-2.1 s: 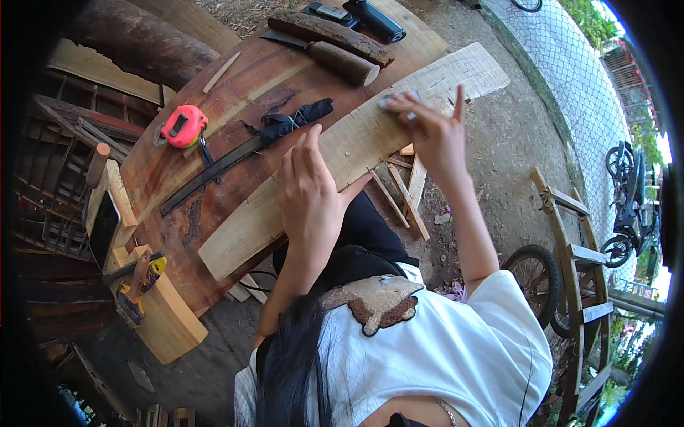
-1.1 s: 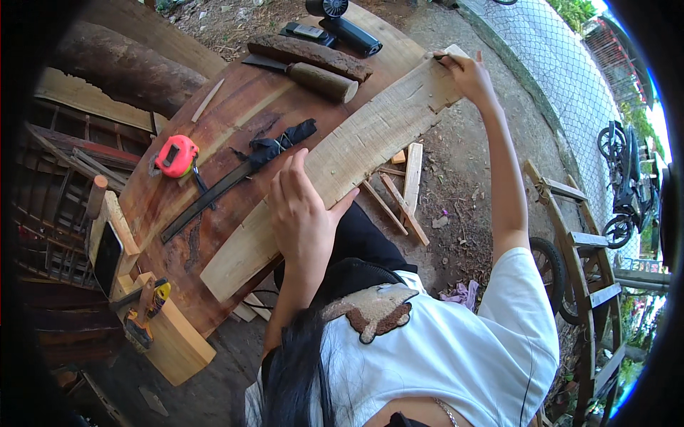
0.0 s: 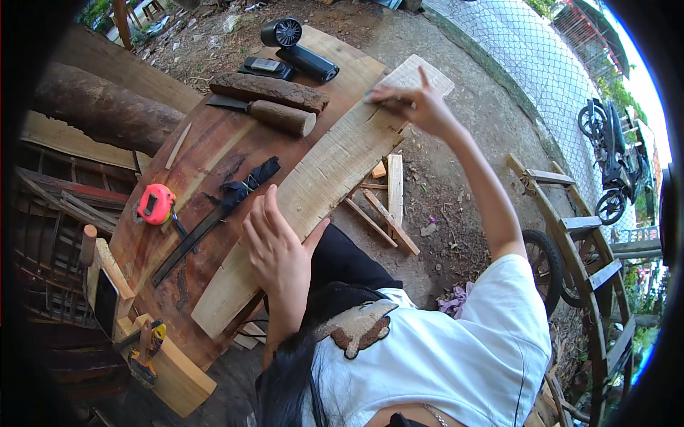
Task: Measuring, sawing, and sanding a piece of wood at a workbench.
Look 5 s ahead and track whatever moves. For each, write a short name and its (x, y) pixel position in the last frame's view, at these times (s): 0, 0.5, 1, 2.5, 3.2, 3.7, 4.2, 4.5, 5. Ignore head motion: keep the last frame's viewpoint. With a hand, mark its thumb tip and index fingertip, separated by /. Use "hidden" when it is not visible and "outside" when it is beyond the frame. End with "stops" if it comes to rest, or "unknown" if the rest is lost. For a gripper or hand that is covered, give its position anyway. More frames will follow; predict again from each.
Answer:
small blue and white piece of sandpaper: (379, 96) (412, 70) (420, 60) (393, 104) (430, 84) (420, 97) (406, 113) (429, 95) (400, 119)
right hand: (394, 95)/(377, 91) (417, 79)/(399, 72) (426, 71)/(409, 62) (410, 110)/(388, 106) (440, 98)/(420, 92) (432, 105)/(414, 101) (420, 116)/(401, 115) (433, 107)/(415, 103) (418, 119)/(399, 120)

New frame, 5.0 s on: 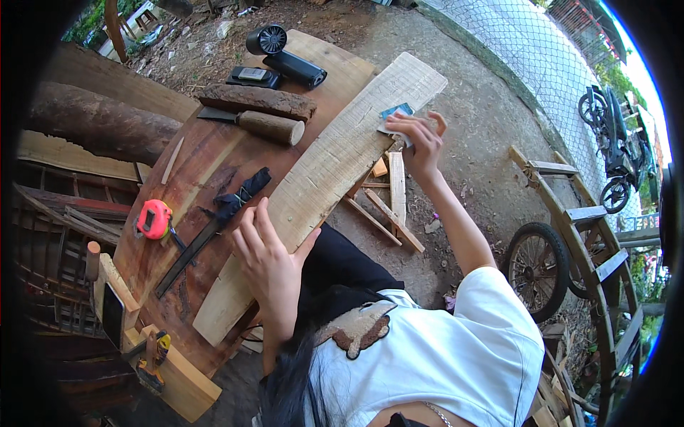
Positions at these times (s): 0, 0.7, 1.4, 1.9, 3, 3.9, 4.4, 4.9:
small blue and white piece of sandpaper: (394, 118) (431, 77) (427, 78) (420, 82) (382, 79) (383, 75) (376, 83) (351, 108)
right hand: (413, 118)/(393, 120) (439, 81)/(432, 75) (435, 85)/(420, 77) (427, 89)/(410, 83) (394, 90)/(380, 77) (393, 86)/(377, 77) (383, 99)/(363, 88) (368, 120)/(342, 115)

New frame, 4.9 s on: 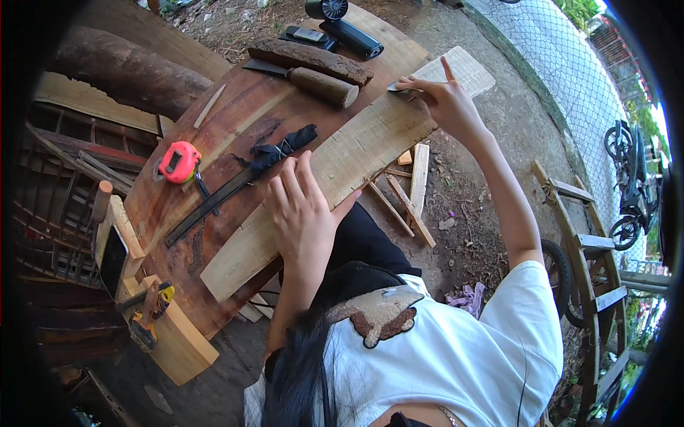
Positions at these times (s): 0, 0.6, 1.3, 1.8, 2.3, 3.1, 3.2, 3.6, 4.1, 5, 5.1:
small blue and white piece of sandpaper: (402, 88) (342, 147) (322, 165) (315, 160) (301, 170) (265, 213) (271, 219) (279, 206) (262, 233) (239, 258) (239, 259)
left hand: (352, 190)/(305, 155) (354, 192)/(308, 170) (224, 227)/(232, 219) (222, 227)/(233, 221) (220, 229)/(230, 215) (223, 230)/(226, 211) (241, 230)/(235, 207) (298, 234)/(291, 203) (274, 256)/(271, 232) (217, 259)/(214, 244) (223, 262)/(219, 244)
right hand: (416, 102)/(392, 92) (370, 154)/(343, 143) (348, 177)/(315, 169) (334, 176)/(302, 172) (316, 183)/(295, 176) (283, 229)/(258, 211) (289, 243)/(255, 207) (323, 217)/(304, 171) unknown

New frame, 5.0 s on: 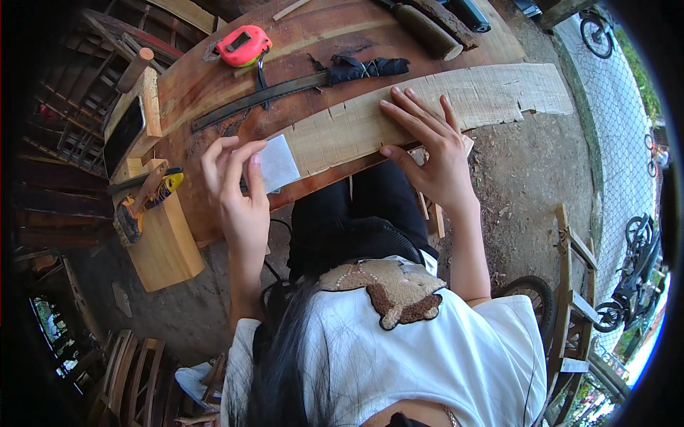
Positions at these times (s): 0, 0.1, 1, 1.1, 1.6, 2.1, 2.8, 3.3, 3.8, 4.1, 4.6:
small blue and white piece of sandpaper: (273, 164) (272, 167) (272, 162) (248, 176) (272, 171) (334, 146) (337, 145) (327, 148) (333, 149) (394, 128) (327, 131)
left hand: (250, 156)/(253, 139) (255, 162)/(258, 141) (278, 175)/(286, 151) (261, 181)/(267, 158) (284, 180)/(292, 154) (341, 159)/(352, 135) (350, 162)/(361, 137) (342, 164)/(348, 142) (343, 163)/(351, 143) (391, 148)/(401, 126) (338, 149)/(336, 127)
right hand: (385, 148)/(386, 104) (384, 148)/(385, 103) (384, 148)/(386, 103) (388, 149)/(390, 102) (426, 140)/(426, 55) (421, 137)/(427, 53) (420, 148)/(425, 60) (421, 147)/(432, 52) (416, 152)/(428, 58) stops

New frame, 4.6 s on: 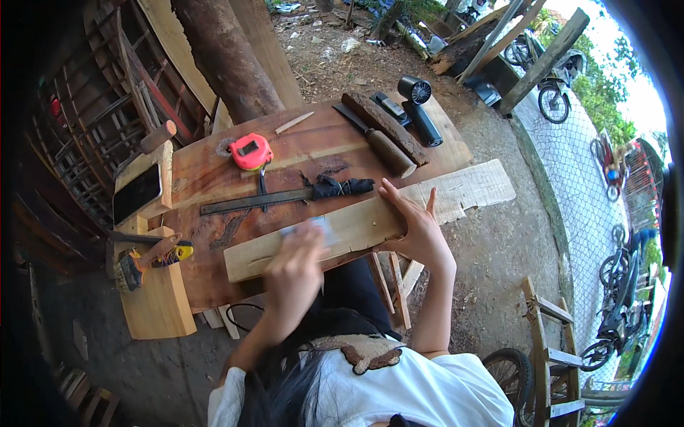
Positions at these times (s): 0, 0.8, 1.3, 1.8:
small blue and white piece of sandpaper: (308, 234) (331, 247) (344, 237) (327, 238)
left hand: (316, 249)/(316, 232) (331, 260)/(335, 243) (343, 249)/(346, 233) (329, 251)/(332, 234)

